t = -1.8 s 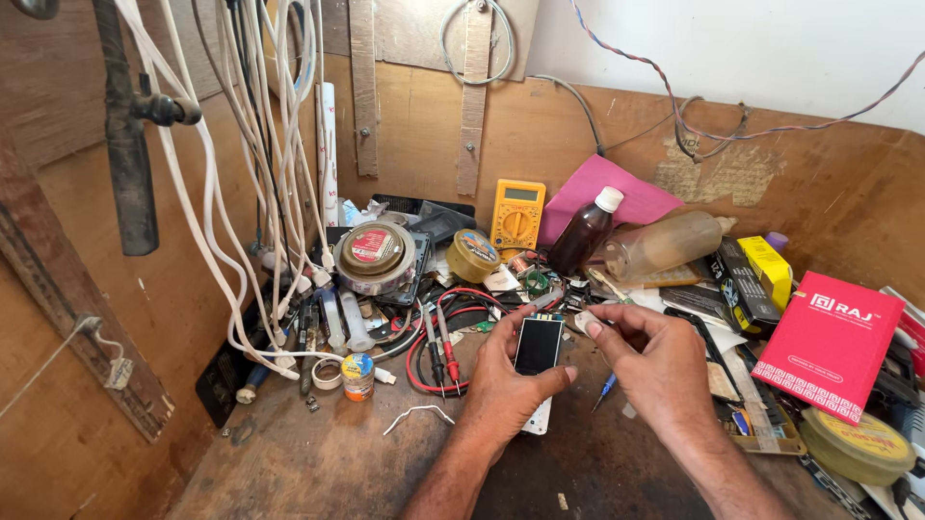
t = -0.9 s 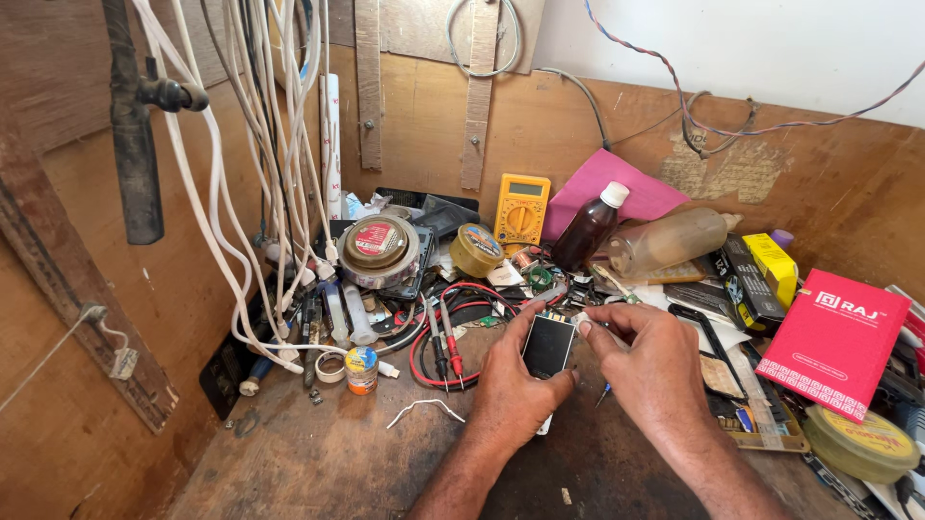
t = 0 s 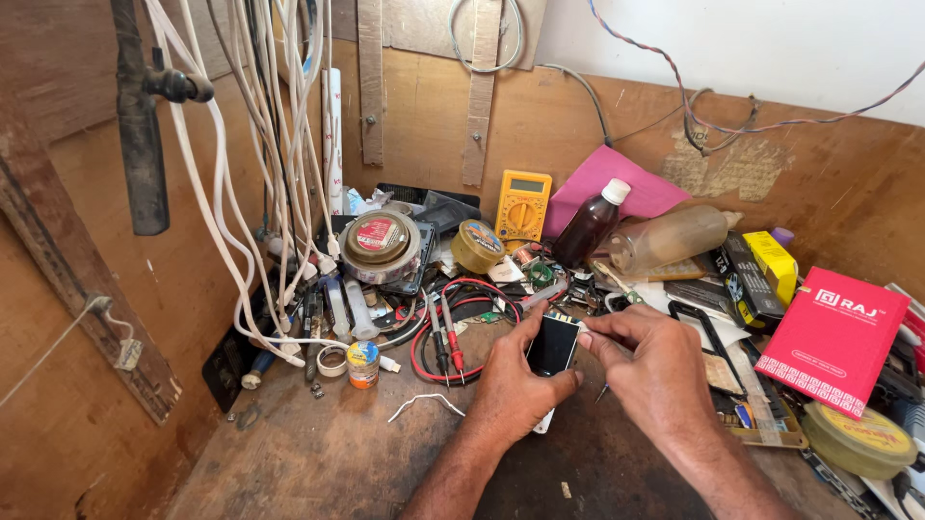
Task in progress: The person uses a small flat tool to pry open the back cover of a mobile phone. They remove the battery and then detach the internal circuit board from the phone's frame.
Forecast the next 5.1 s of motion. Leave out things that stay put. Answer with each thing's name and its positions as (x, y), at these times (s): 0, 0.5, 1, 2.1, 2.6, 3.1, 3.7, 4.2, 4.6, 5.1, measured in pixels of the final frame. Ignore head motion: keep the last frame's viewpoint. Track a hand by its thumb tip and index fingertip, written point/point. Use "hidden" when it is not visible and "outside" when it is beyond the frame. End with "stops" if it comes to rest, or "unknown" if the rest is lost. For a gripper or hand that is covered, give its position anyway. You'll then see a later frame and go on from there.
flat pry tool with blue and white wrap: (588, 334) (589, 331) (600, 324) (615, 333) (601, 449) (651, 395) (651, 367) (622, 385) (612, 378) (598, 385)
left hand: (575, 380)/(541, 304) (576, 380)/(541, 304) (583, 390)/(529, 292) (541, 369)/(534, 316) (539, 347)/(559, 329) (543, 345)/(556, 323) (567, 374)/(569, 328) (566, 381)/(575, 331) (562, 380)/(572, 333) (560, 372)/(569, 332)
right hand: (586, 340)/(591, 325) (587, 342)/(589, 327) (549, 368)/(584, 327) (574, 363)/(580, 341) (562, 441)/(567, 412) (594, 368)/(605, 359) (605, 353)/(619, 346) (585, 379)/(590, 363) (587, 375)/(590, 354) (582, 384)/(580, 352)

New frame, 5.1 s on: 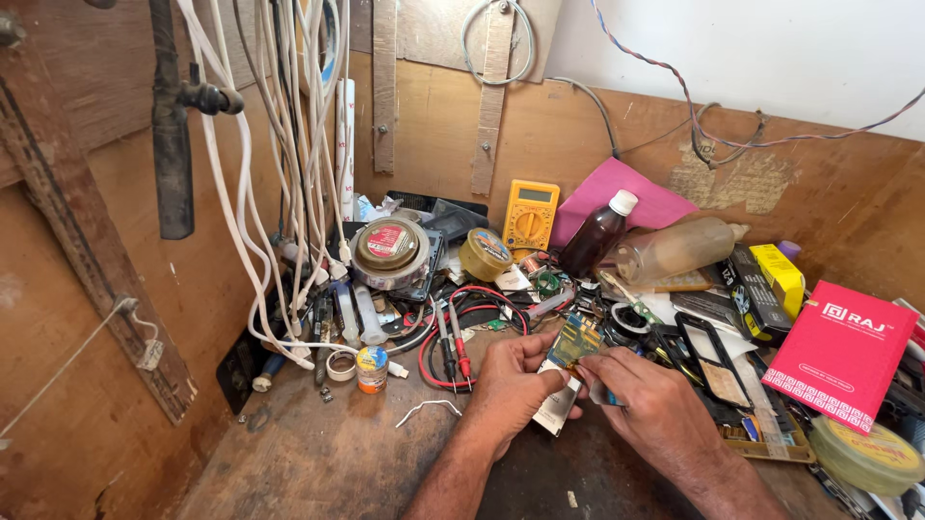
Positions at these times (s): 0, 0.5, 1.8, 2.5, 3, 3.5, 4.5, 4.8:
phone circuit board with attached screen: (565, 373) (560, 366) (567, 365) (573, 357) (546, 378) (529, 379) stops
flat pry tool with blue and white wrap: (606, 393) (605, 361) (636, 344) (646, 364) (635, 362) (569, 368) (572, 339) (574, 335)
left hand: (568, 379)/(577, 339) (562, 369)/(568, 336) (558, 335)/(572, 342) (571, 382)/(554, 313) (539, 403)/(513, 321) (534, 408)/(500, 330) (538, 411)/(506, 334) (538, 409)/(508, 333)
right hand: (589, 391)/(588, 359) (584, 359)/(588, 343) (587, 354)/(605, 309) (602, 352)/(614, 341) (607, 359)/(614, 355) (544, 377)/(558, 373) (541, 372)/(573, 365) (543, 370)/(573, 355)

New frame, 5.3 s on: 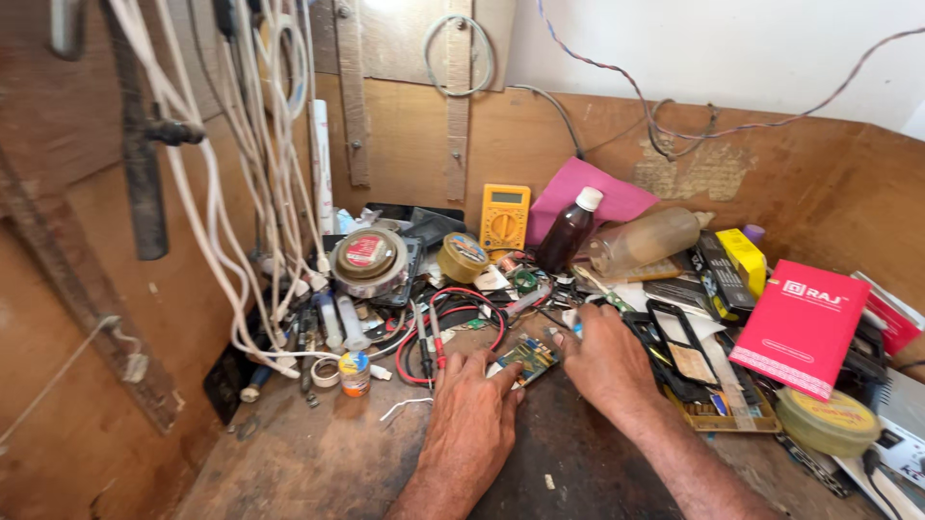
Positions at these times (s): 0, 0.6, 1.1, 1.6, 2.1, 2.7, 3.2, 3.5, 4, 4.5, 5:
flat pry tool with blue and white wrap: (574, 328) (576, 344) stops
left hand: (516, 398)/(516, 369) (506, 392)/(485, 310) (515, 384)/(496, 319) (510, 376)/(506, 343) (504, 374)/(498, 344) (505, 381)/(493, 323) (500, 396)/(480, 330) (495, 402)/(475, 327) (484, 403)/(464, 322) (529, 368)/(504, 294) (534, 379)/(521, 319)
right hand: (560, 338)/(583, 323) (592, 353)/(605, 318) (639, 394)/(652, 362) (905, 461)/outside (919, 429)/(911, 413) (642, 395)/(640, 373) (566, 353)/(558, 339) (552, 367)/(546, 347) (564, 368)/(559, 342) (573, 367)/(564, 343) (584, 358)/(584, 336)

